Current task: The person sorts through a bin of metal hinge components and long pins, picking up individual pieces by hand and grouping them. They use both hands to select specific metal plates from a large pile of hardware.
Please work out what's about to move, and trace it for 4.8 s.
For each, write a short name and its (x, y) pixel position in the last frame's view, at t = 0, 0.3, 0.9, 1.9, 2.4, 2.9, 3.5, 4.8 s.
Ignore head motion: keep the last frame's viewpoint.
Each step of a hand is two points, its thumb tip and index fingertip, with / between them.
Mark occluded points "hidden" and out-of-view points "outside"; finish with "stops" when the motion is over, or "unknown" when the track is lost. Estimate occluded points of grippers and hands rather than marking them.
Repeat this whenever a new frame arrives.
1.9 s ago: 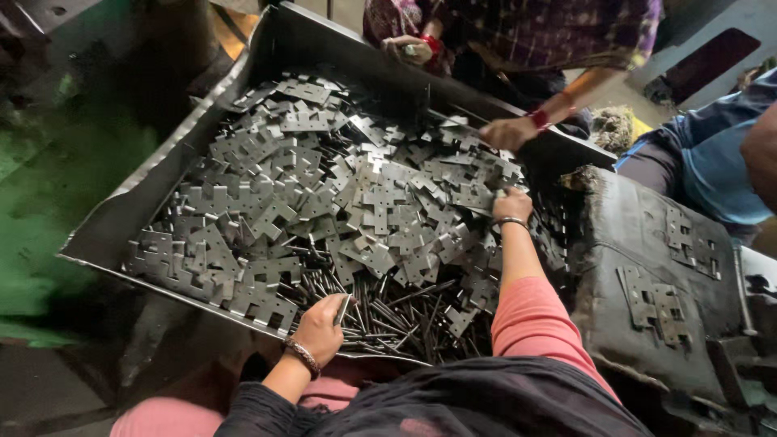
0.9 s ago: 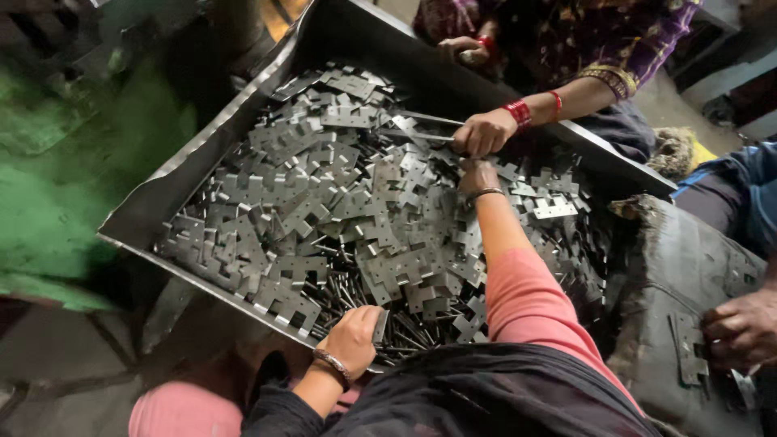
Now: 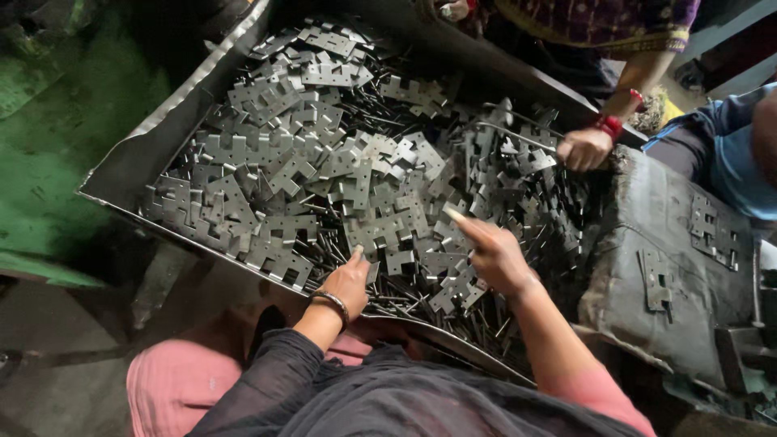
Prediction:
notched steel hinge plate: (370, 272) (364, 270) (358, 252) (480, 261) (691, 302) hidden hidden hidden
notched steel hinge plate: hidden hidden (411, 219) (483, 268) (690, 307) hidden hidden hidden
notched steel hinge plate: hidden hidden hidden hidden hidden (300, 230) hidden (437, 265)
left hand: (353, 285)/(362, 269) (350, 281)/(359, 256) (351, 261)/(361, 246) (271, 234)/(259, 208) (256, 224)/(249, 190) (278, 215)/(270, 204) (306, 247)/(303, 243) (396, 257)/(384, 239)
right hand: (474, 242)/(447, 216) (383, 163)/(373, 155) (423, 267)/(404, 250) (493, 272)/(479, 243) (684, 325)/(699, 298) (390, 284)/(384, 252) (425, 292)/(411, 275) (460, 273)/(446, 241)

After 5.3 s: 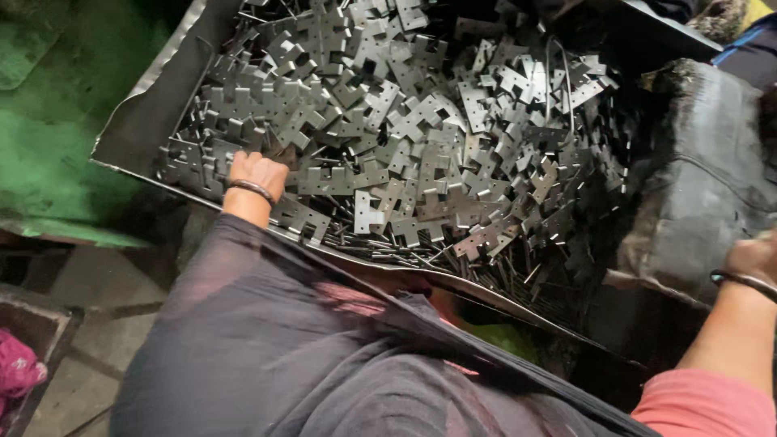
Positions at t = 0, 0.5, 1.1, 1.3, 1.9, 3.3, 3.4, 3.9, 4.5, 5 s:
notched steel hinge plate: (237, 155) (276, 159) (400, 166) (462, 200) (492, 175) hidden hidden hidden hidden hidden
notched steel hinge plate: hidden hidden (346, 158) (361, 149) (327, 160) hidden hidden hidden hidden hidden
notched steel hinge plate: hidden hidden hidden hidden hidden (317, 143) (281, 150) (509, 173) (427, 228) hidden
left hand: (278, 179)/(278, 178) (230, 145)/(257, 134) (341, 170)/(335, 159) (358, 159)/(355, 156) (343, 143)/(352, 143) (314, 135)/(316, 135) (299, 133)/(307, 131) (363, 159)/(365, 156) (413, 193)/(428, 190) (307, 227)/(312, 202)

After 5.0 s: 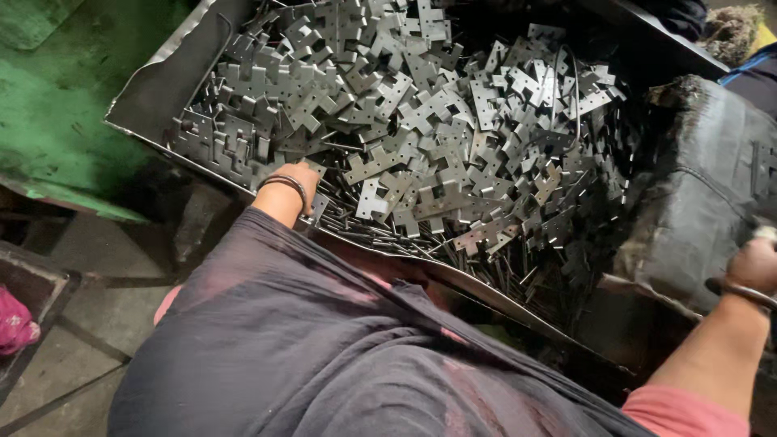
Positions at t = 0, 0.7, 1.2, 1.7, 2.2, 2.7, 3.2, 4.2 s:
notched steel hinge plate: hidden (302, 117) (367, 139) (411, 154) (443, 170) (410, 202) outside hidden
notched steel hinge plate: hidden hidden hidden (355, 153) (374, 179) (401, 198) outside hidden
notched steel hinge plate: hidden hidden hidden hidden hidden hidden (303, 150) (503, 177)
left hand: (305, 210)/(311, 187) (311, 113)/(304, 115) (348, 150)/(351, 143) (342, 156)/(341, 151) (404, 186)/(395, 176) (409, 178)/(423, 182) (303, 185)/(304, 178) (341, 187)/(336, 184)
right hand: (713, 211)/(729, 197) (407, 202)/(383, 190) (413, 226)/(393, 195) (445, 171)/(448, 182) (462, 173)/(459, 150) (423, 223)/(405, 199) (749, 230)/(773, 212) (518, 188)/(515, 181)

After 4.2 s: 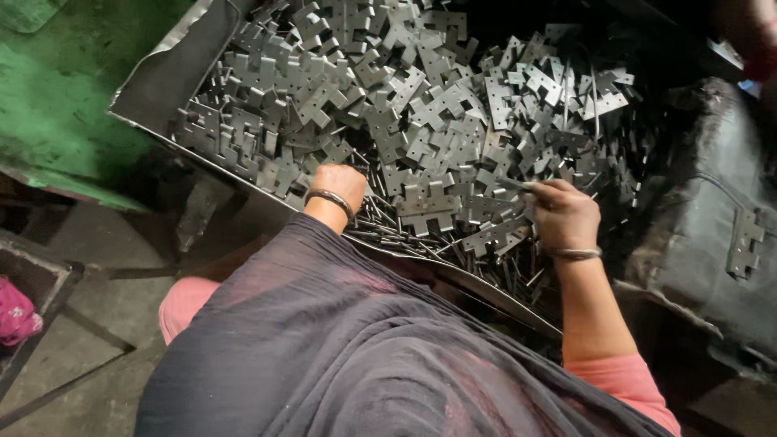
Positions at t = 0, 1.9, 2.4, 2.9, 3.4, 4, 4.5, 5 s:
notched steel hinge plate: hidden (321, 103) (277, 134) (227, 127) (378, 172) (506, 210) (502, 204) (426, 193)
left hand: (352, 187)/(347, 183) (321, 112)/(306, 93) (285, 136)/(279, 128) (231, 123)/(235, 109) (382, 202)/(382, 171) (393, 185)/(399, 178) (407, 167)/(417, 162) (427, 172)/(440, 169)
right hand: (531, 196)/(529, 189) (405, 170)/(391, 159) (342, 155)/(334, 144) (348, 157)/(338, 142) (379, 159)/(382, 140) (513, 208)/(516, 190) (510, 218)/(508, 200) (435, 214)/(436, 183)

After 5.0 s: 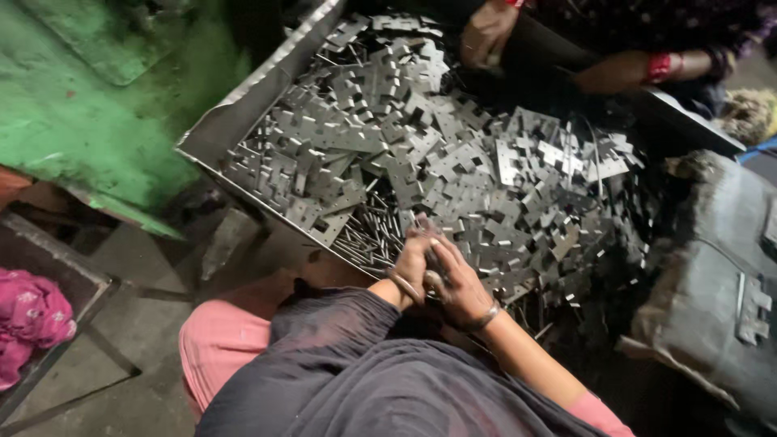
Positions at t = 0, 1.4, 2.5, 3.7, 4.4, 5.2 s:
notched steel hinge plate: hidden (353, 161) (543, 230) (488, 240) outside hidden
left hand: (430, 229)/(443, 227) (349, 188)/(353, 181) (366, 241)/(362, 233) (346, 198)/(344, 162) (384, 209)/(374, 189) (283, 155)/(296, 156)
right hand: (438, 268)/(439, 240) (453, 232)/(436, 215) (541, 216)/(542, 204) (500, 250)/(493, 225) (639, 322)/(663, 301) (480, 227)/(474, 216)

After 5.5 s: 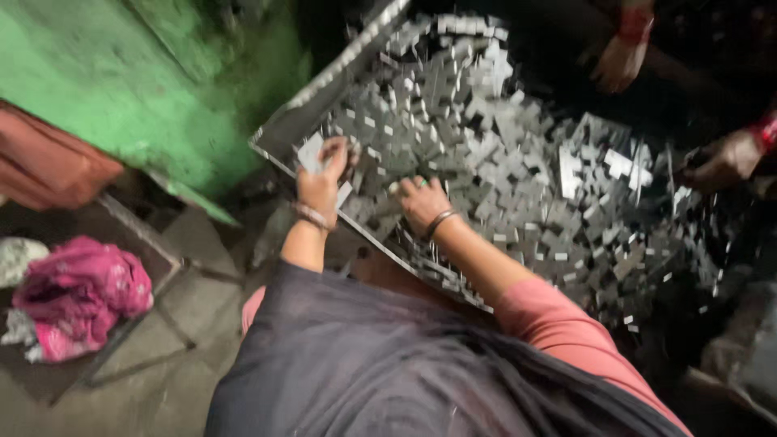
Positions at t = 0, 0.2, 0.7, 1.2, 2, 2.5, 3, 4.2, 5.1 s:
notched steel hinge plate: (324, 168) (321, 163) (496, 225) (534, 251) (448, 234) (510, 275) (531, 276) hidden hidden
notched steel hinge plate: hidden hidden hidden hidden hidden hidden hidden (444, 225) (422, 174)
left hand: (344, 155)/(348, 150) (342, 156)/(344, 152) (411, 228)/(409, 221) (405, 208)/(407, 201) (441, 206)/(469, 219) (396, 181)/(376, 148) (380, 193)/(387, 164) (435, 202)/(449, 204) (433, 169)/(447, 172)
right hand: (407, 215)/(401, 199) (404, 206)/(397, 191) (500, 236)/(495, 232) (538, 258)/(536, 237) (461, 248)/(450, 224) (527, 274)/(515, 249) (546, 283)/(538, 262) (679, 320)/(701, 297) (493, 269)/(485, 236)

